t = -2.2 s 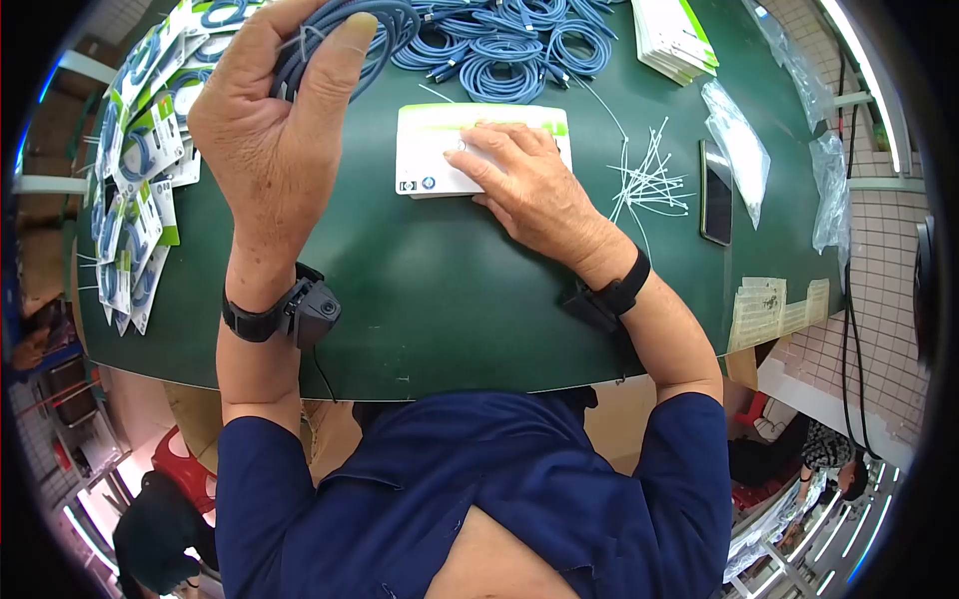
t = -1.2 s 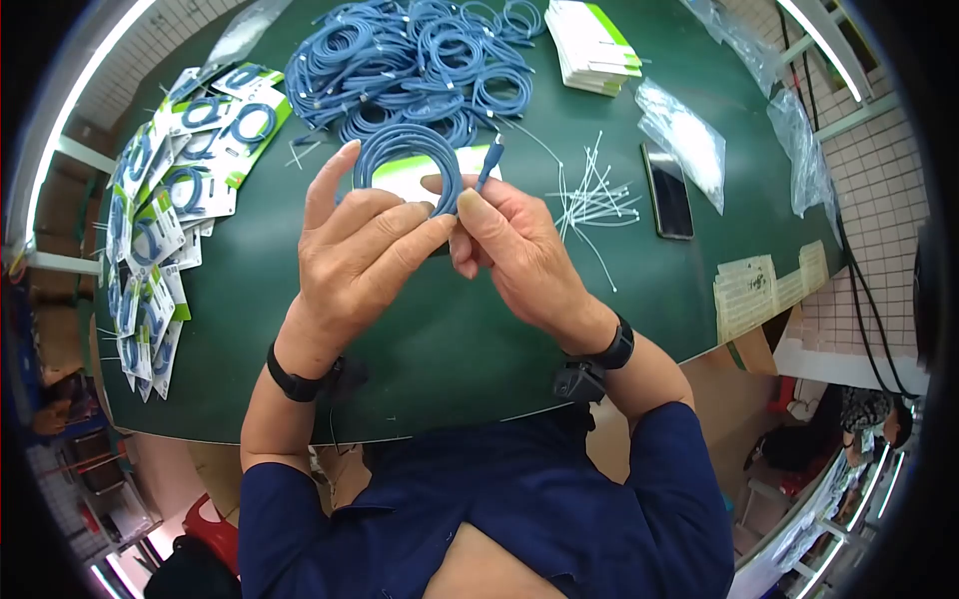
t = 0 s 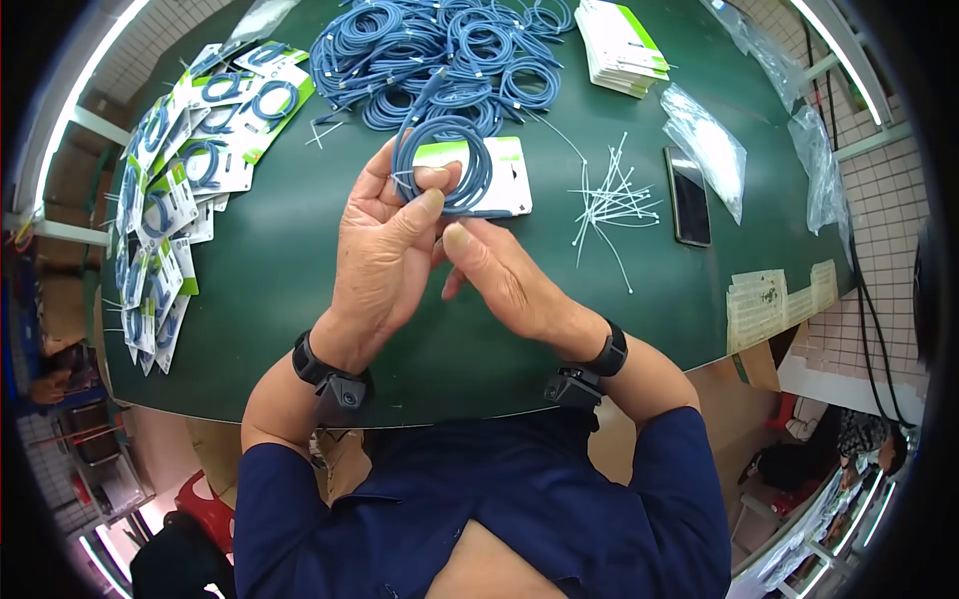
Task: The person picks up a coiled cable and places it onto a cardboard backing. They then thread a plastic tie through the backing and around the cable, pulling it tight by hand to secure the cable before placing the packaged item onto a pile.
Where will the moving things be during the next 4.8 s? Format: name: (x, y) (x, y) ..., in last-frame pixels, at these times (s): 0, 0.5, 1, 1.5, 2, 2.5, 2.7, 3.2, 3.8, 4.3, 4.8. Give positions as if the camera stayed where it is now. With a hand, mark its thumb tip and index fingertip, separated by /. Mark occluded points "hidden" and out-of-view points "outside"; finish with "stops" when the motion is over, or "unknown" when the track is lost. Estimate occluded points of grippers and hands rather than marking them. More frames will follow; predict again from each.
coiled blue cable: (444, 165) (454, 199) (429, 211) (432, 231) (434, 232) (438, 239) (442, 221) (460, 180) (455, 197) (466, 212) (476, 241)
left hand: (433, 185)/(412, 134) (403, 160)/(443, 153) (377, 143)/(419, 164) (406, 155)/(416, 208) (449, 198)/(439, 204) (441, 232)/(433, 189) (436, 209)/(412, 146) (511, 260)/(520, 177) (477, 247)/(494, 228) (469, 268)/(490, 250) (454, 299)/(485, 281)
right hand: (454, 224)/(412, 238) (486, 176)/(454, 180) (479, 178)/(440, 165) (453, 216)/(442, 240) (456, 218)/(458, 247) (454, 240)/(459, 249) (463, 216)/(465, 233) (488, 187)/(477, 188) (494, 194)/(476, 147) (516, 258)/(493, 203) (500, 297)/(498, 263)

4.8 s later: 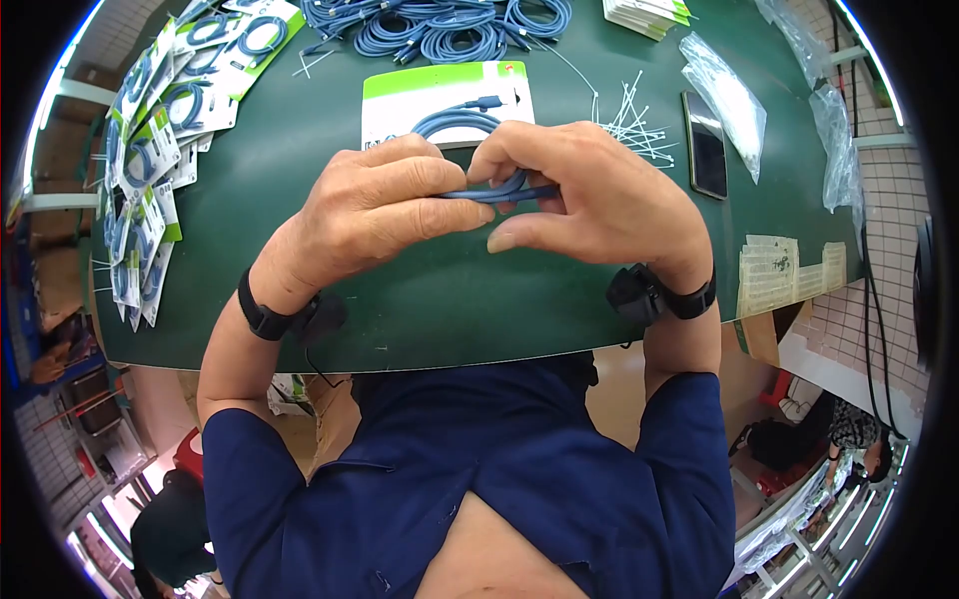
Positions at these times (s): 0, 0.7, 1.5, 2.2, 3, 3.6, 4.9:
coiled blue cable: (469, 154) (453, 158) (449, 134) (555, 57) (458, 155) (445, 185) (436, 139)
white and green backing card: (447, 105) (447, 105) (447, 105) (455, 102) (451, 211) (417, 239) (438, 175)
left hand: (442, 223)/(478, 200) (434, 219)/(456, 205) (425, 198)/(440, 185) (444, 155)/(449, 61) (427, 225)/(420, 226) (414, 245)/(443, 236) (424, 136)/(439, 139)
right hand: (496, 220)/(494, 180) (487, 224)/(479, 188) (479, 194)/(471, 168) (555, 100)/(561, 84) (470, 200)/(469, 185) (468, 237)/(461, 222) (448, 201)/(436, 173)

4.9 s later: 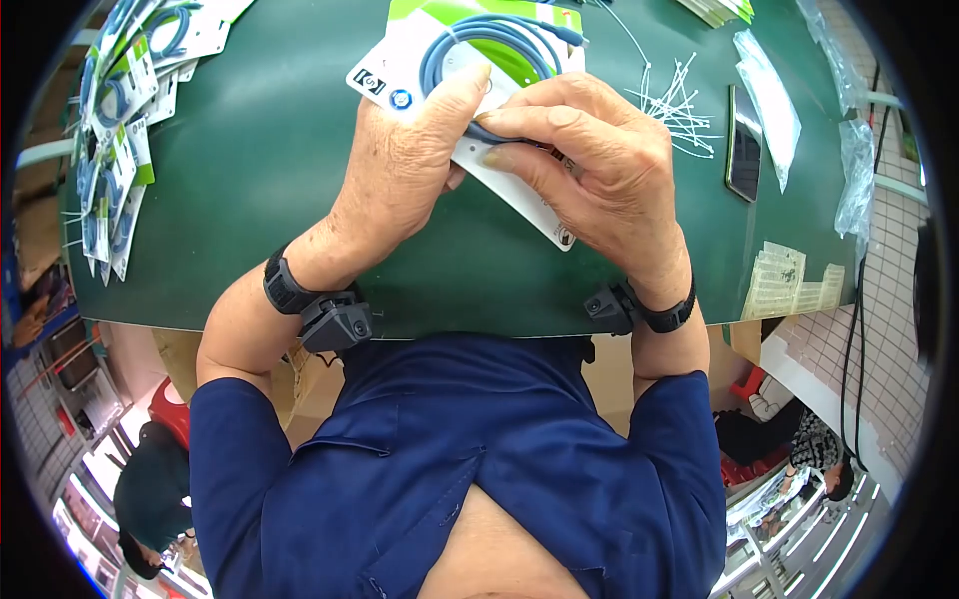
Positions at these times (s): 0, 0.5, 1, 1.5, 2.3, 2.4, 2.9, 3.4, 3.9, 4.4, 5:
coiled blue cable: (490, 79) (490, 86) (473, 56) (445, 45) (474, 85) (484, 118) (585, 286) hidden hidden hidden (497, 43)
white and green backing card: (482, 124) (484, 122) (486, 69) (454, 48) (475, 68) (486, 109) (546, 243) (535, 303) (528, 308) (534, 306) (483, 8)
white zip tie: (626, 31) (626, 31) (626, 31) (651, 29) (699, 28) (684, 18) (638, 47) (630, 190) (587, 177) (549, 241) (467, 148)
left hand: (476, 73)/(488, 80) (477, 77)/(486, 83) (454, 62)/(450, 46) (430, 49)/(425, 12) (454, 94)/(450, 66) (442, 116)/(437, 82) (487, 235)/(525, 192) (494, 289)/(547, 275) (497, 286)/(543, 275) (503, 286)/(546, 272) (475, 48)/(459, 20)
right hand: (493, 158)/(488, 123) (505, 153)/(497, 126) (530, 124)/(531, 94) (622, 30)/(641, 34) (708, 9)/outside (698, 18)/outside (639, 75)/(629, 43) (592, 213)/(600, 173) (544, 207)/(554, 172) (535, 255)/(541, 241) (721, 72)/(766, 50)

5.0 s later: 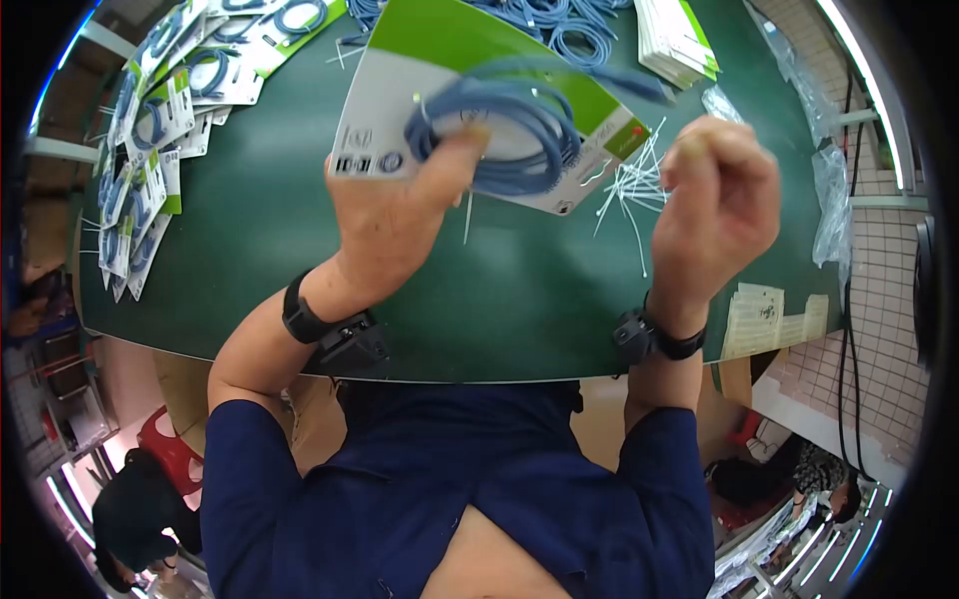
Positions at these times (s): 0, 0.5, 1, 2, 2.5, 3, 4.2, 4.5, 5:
coiled blue cable: (491, 135) (514, 79) (523, 86) (497, 57) (495, 58) (502, 67) (537, 101) (547, 105) (546, 100)
white and green backing card: (482, 112) (519, 76) (517, 76) (505, 55) (504, 56) (511, 65) (535, 90) stops
white zip tie: (468, 214) (509, 170) (492, 192) (488, 173) (482, 189) (484, 207) (535, 143) (544, 171) (540, 173)
left hand: (476, 139)/(465, 116) (508, 86)/(494, 65) (506, 84)/(493, 60) (490, 63)/(475, 44) (490, 58)/(484, 45) (490, 72)/(475, 50) (532, 104)/(517, 78) stops
right hand: (655, 141)/(689, 116) (530, 163)/(519, 151) (503, 175)/(508, 173) (468, 180)/(477, 171) (460, 198)/(470, 195) (464, 202)/(477, 199) (551, 138)/(541, 120) (556, 169)/(555, 154) (549, 164)/(560, 161)

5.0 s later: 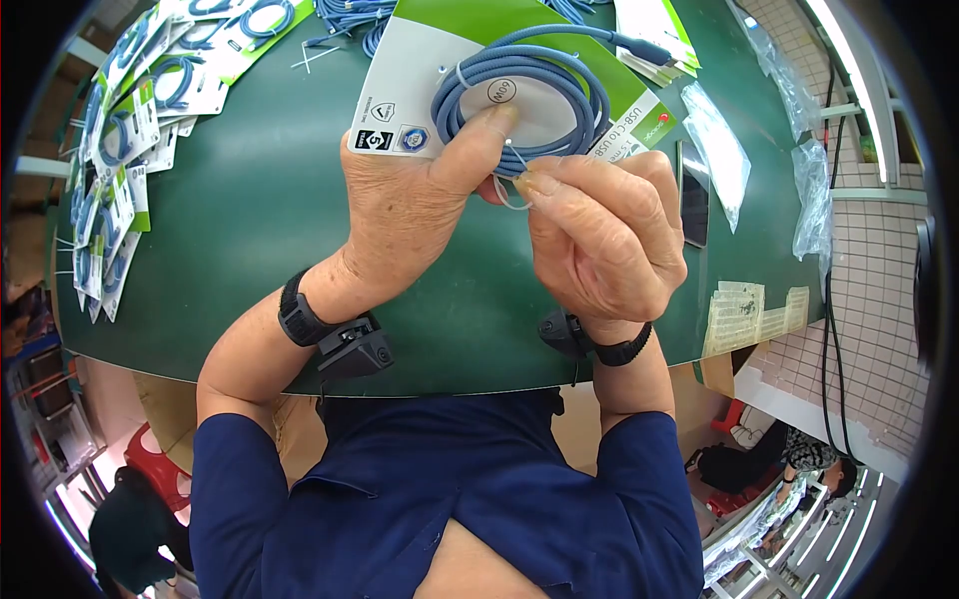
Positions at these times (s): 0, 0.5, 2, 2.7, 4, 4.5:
coiled blue cable: (520, 109) (523, 113) (539, 149) (537, 143) (511, 120) (457, 233)
white and green backing card: (509, 96) (511, 98) (553, 132) (547, 139) (540, 123) (483, 225)
white zip tie: (514, 195) (508, 189) (502, 199) (499, 186) (513, 169) hidden
left hand: (512, 113)/(493, 83) (507, 126)/(492, 93) (527, 144)/(517, 100) (532, 152)/(522, 107) (465, 138)/(454, 83) (448, 227)/(471, 174)
right hand: (523, 178)/(536, 181) (524, 162)/(527, 162) (589, 194)/(562, 146) (535, 196)/(533, 143) (606, 129)/(619, 94) (514, 206)/(526, 170)

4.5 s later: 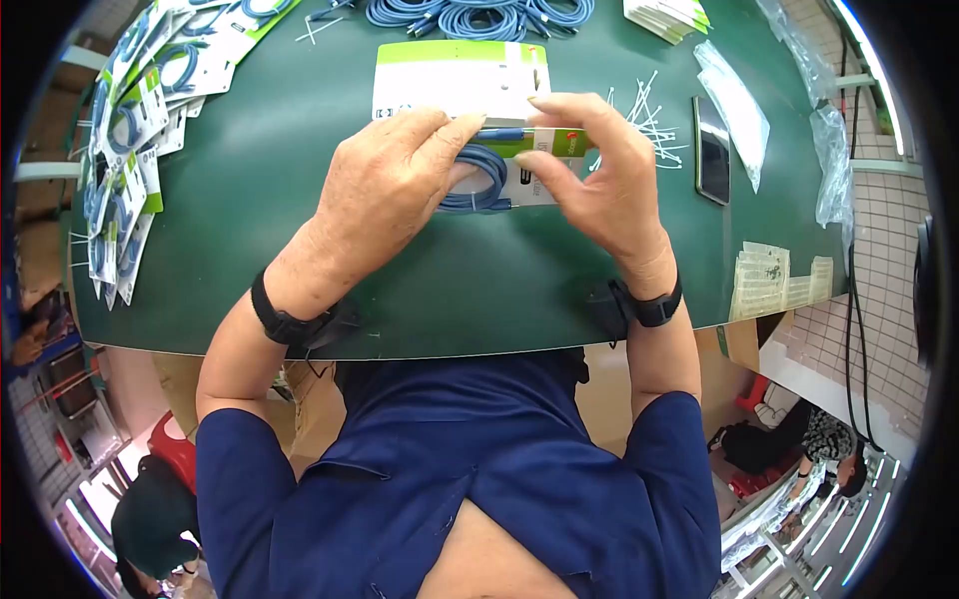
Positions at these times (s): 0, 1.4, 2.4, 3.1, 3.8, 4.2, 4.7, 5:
coiled blue cable: (468, 177) (473, 190) (489, 186) (508, 196) stops
white and green backing card: (494, 168) (484, 170) (498, 178) (520, 183) stops
white zip tie: hidden (465, 158) (484, 147) (503, 151) (505, 154) (500, 147) (500, 149) (500, 155)
white zip tie: (641, 201) (641, 201) (636, 184) (638, 194) (638, 149) (592, 83) (553, 96) (537, 105)
left hand: (459, 174)/(478, 115) (443, 185)/(442, 178) (457, 180)/(453, 186) (476, 184)/(469, 191) (476, 186)/(469, 193) stops
right hand: (525, 147)/(534, 109) (495, 184)/(513, 164) (633, 184)/(645, 186) (629, 186)/(625, 183) (619, 152)/(607, 130) (574, 95)/(562, 95) (538, 90)/(529, 94) (530, 83)/(523, 85)

